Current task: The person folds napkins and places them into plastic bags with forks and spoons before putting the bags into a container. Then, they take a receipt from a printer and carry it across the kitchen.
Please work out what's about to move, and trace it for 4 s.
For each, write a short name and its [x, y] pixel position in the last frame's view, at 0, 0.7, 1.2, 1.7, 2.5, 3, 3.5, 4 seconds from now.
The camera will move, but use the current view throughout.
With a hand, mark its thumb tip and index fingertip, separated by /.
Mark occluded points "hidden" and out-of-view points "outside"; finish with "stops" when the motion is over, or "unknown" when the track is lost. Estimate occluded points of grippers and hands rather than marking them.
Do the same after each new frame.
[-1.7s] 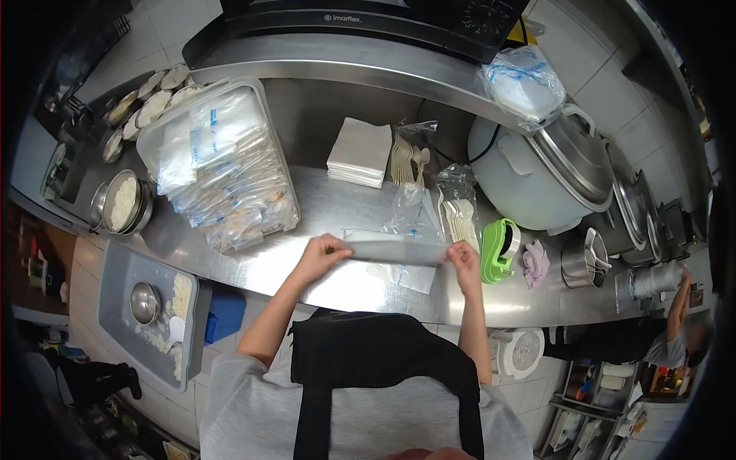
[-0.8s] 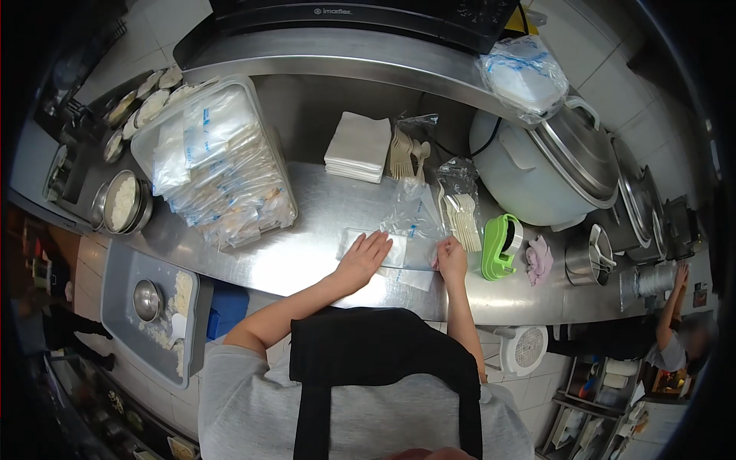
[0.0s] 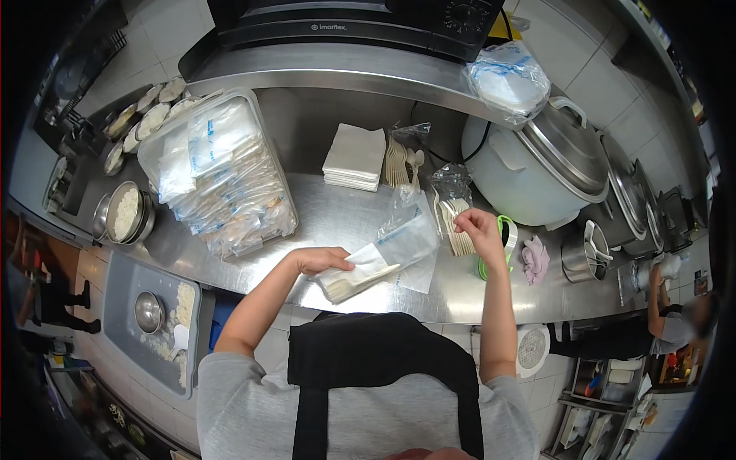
clear plastic bag packed with napkin and cutlery: [377, 258] [377, 245] [362, 229] [369, 239] [363, 243] [390, 260] stops
left hand: [353, 264]/[355, 266] [355, 255]/[366, 260] [356, 223]/[358, 209] [356, 244]/[354, 249] [363, 239]/[374, 242] [386, 252]/[391, 258] [388, 250]/[393, 255] [392, 247]/[395, 255]
right hand: [451, 221]/[450, 221] [432, 216]/[413, 225] [375, 223]/[375, 217] [380, 251]/[381, 257] [382, 250]/[382, 256] [508, 253]/[513, 252] [512, 259]/[510, 258] [504, 273]/[506, 272]

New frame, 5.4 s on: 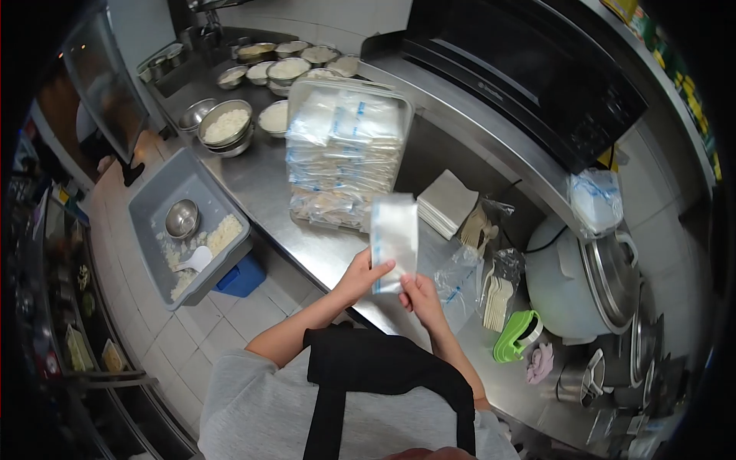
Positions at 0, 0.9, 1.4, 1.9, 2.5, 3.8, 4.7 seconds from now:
clear plastic bag packed with napkin and cutlery: [393, 243] [356, 118] [370, 114] [369, 120] stops
clear plastic bag with blue print: [457, 287] [457, 287] [457, 287] [457, 287] [457, 287] [457, 287] [421, 304]
left hand: [385, 248]/[393, 248] [298, 124]/[306, 101] [344, 106]/[340, 100] [343, 116]/[340, 101] [336, 146]/[355, 99] [411, 259]/[419, 241] [425, 308]/[421, 300]
right hand: [403, 273]/[396, 287] [341, 119]/[343, 125] [355, 109]/[366, 101] [353, 124]/[362, 111] [356, 106]/[364, 93] [541, 374]/[547, 372] [447, 310]/[443, 305]

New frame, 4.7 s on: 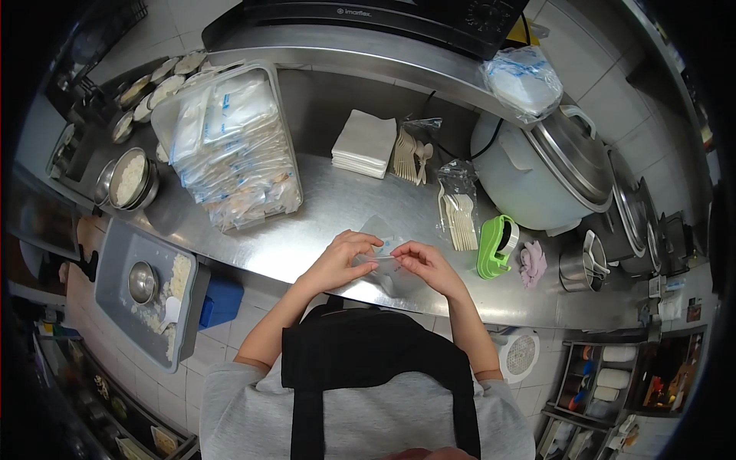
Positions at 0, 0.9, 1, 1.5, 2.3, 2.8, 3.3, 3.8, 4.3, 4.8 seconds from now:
clear plastic bag with blue print: [385, 253] [372, 258] [362, 259] [370, 259] [360, 252] [391, 229] [393, 223] [383, 210] [383, 176] [356, 210]
left hand: [376, 265]/[369, 259] [357, 242]/[352, 243] [349, 244]/[344, 245] [355, 241]/[350, 243] [366, 246]/[354, 219] [377, 225]/[383, 217] [386, 212]/[382, 203] [380, 199]/[374, 196] [346, 185]/[374, 161] [343, 265]/[357, 239]
right hand: [400, 258]/[395, 254] [502, 227]/[497, 233] [544, 238]/[541, 243] [535, 237]/[538, 238] [357, 254]/[367, 253] [396, 225]/[409, 224] [412, 215]/[413, 209] [403, 205]/[401, 195] [411, 181]/[413, 160] [392, 239]/[389, 223]

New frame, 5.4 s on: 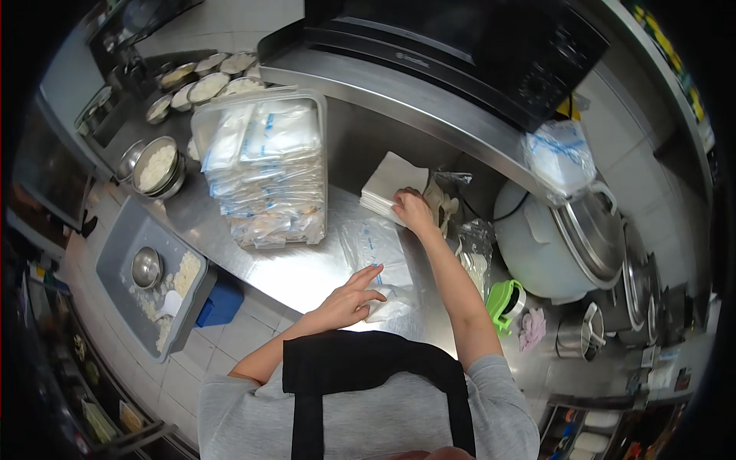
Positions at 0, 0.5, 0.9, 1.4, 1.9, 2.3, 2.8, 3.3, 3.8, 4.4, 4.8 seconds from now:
clear plastic bag with blue print: [377, 260] [380, 270] [380, 270] [380, 270] [380, 270] [380, 270] [380, 270] [398, 276] [432, 289] [422, 289] [422, 293]
white paper napkin: [396, 181] [369, 216] [388, 287] [389, 303] [403, 312] [427, 290] [411, 298] [460, 312] [415, 331] [411, 320] [403, 286]
left hand: [363, 304]/[380, 298] [339, 230]/[371, 234] [365, 273]/[380, 276] [360, 283]/[383, 287] [380, 297]/[382, 296] [399, 284]/[402, 278] [385, 284]/[387, 281] [393, 311]/[408, 302] [419, 317]/[443, 304] [406, 294]/[432, 275] [412, 330]/[446, 313]
right hand: [397, 200]/[399, 196] [386, 243]/[385, 234] [401, 292]/[407, 289] [402, 288]/[407, 291] [410, 301]/[417, 285] [414, 309]/[413, 293] [454, 295]/[456, 288] [459, 320]/[474, 299] [420, 327]/[420, 318] [415, 312]/[420, 291] [411, 288]/[417, 266]

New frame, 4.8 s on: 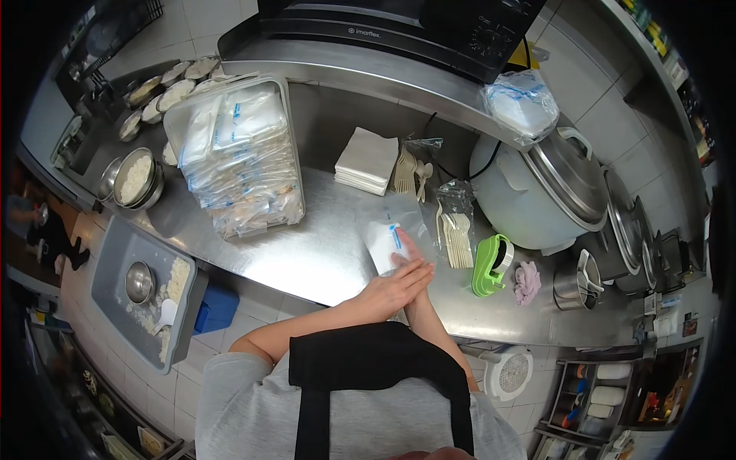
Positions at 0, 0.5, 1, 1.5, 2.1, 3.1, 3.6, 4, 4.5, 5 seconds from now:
clear plastic bag with blue print: [397, 236] [388, 251] [384, 252] [374, 245] [368, 246] hidden hidden [377, 251] stops
white paper napkin: [385, 247] [370, 251] [368, 253] [351, 239] [356, 238] [356, 217] stops
cream plastic fork: hidden hidden hidden hidden hidden [452, 231] [450, 231] [449, 229] [452, 253] [381, 246]
left hand: [401, 291]/[432, 267] [405, 299]/[429, 283] [393, 292]/[413, 272] [401, 299]/[423, 280] [350, 232]/[352, 209] unknown
right hand: [394, 250]/[397, 229] [382, 257]/[382, 238] [382, 262]/[377, 244] [369, 254]/[360, 237] [370, 258]/[365, 239] [441, 238]/[447, 240] [443, 234]/[446, 230] [446, 230]/[449, 233] [455, 260]/[456, 265] [398, 257]/[398, 258]

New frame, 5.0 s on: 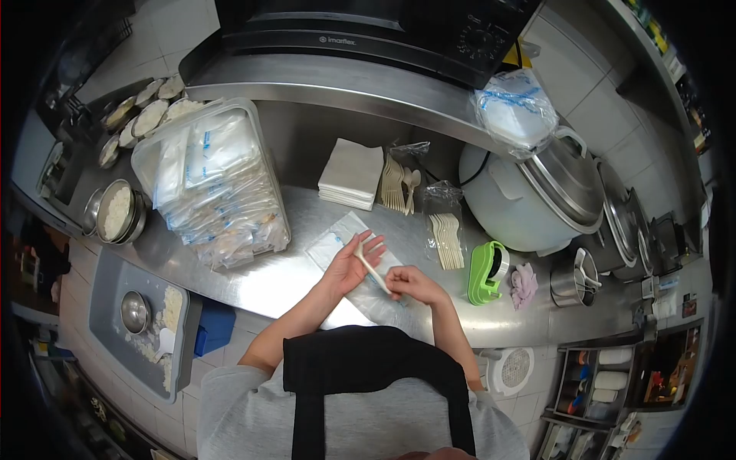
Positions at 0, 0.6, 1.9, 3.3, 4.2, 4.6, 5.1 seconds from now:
clear plastic bag with blue print: [362, 267] [362, 267] [362, 267] [370, 284] [407, 246] [398, 236] [376, 273]
white paper napkin: [337, 242] [337, 242] [337, 242] [337, 242] [381, 244] [370, 239] [359, 272]
cream plastic fork: [371, 269] [331, 266] [352, 252] [393, 286] [409, 263] [386, 250] [380, 277]
cream plastic spoon: [412, 190] [409, 188] [366, 273] [394, 285] [412, 267] [388, 252] [382, 276]
left hand: [356, 232]/[371, 230] [311, 236]/[329, 236] [359, 230]/[359, 220] [398, 260]/[395, 258] [400, 215]/[395, 208] [344, 234]/[341, 233] [332, 266]/[328, 268]
right hand: [390, 279]/[390, 280] [412, 199]/[421, 199] [373, 293]/[367, 277] [407, 293]/[402, 295] [435, 221]/[438, 215] [447, 221]/[450, 222] [423, 264]/[423, 269]

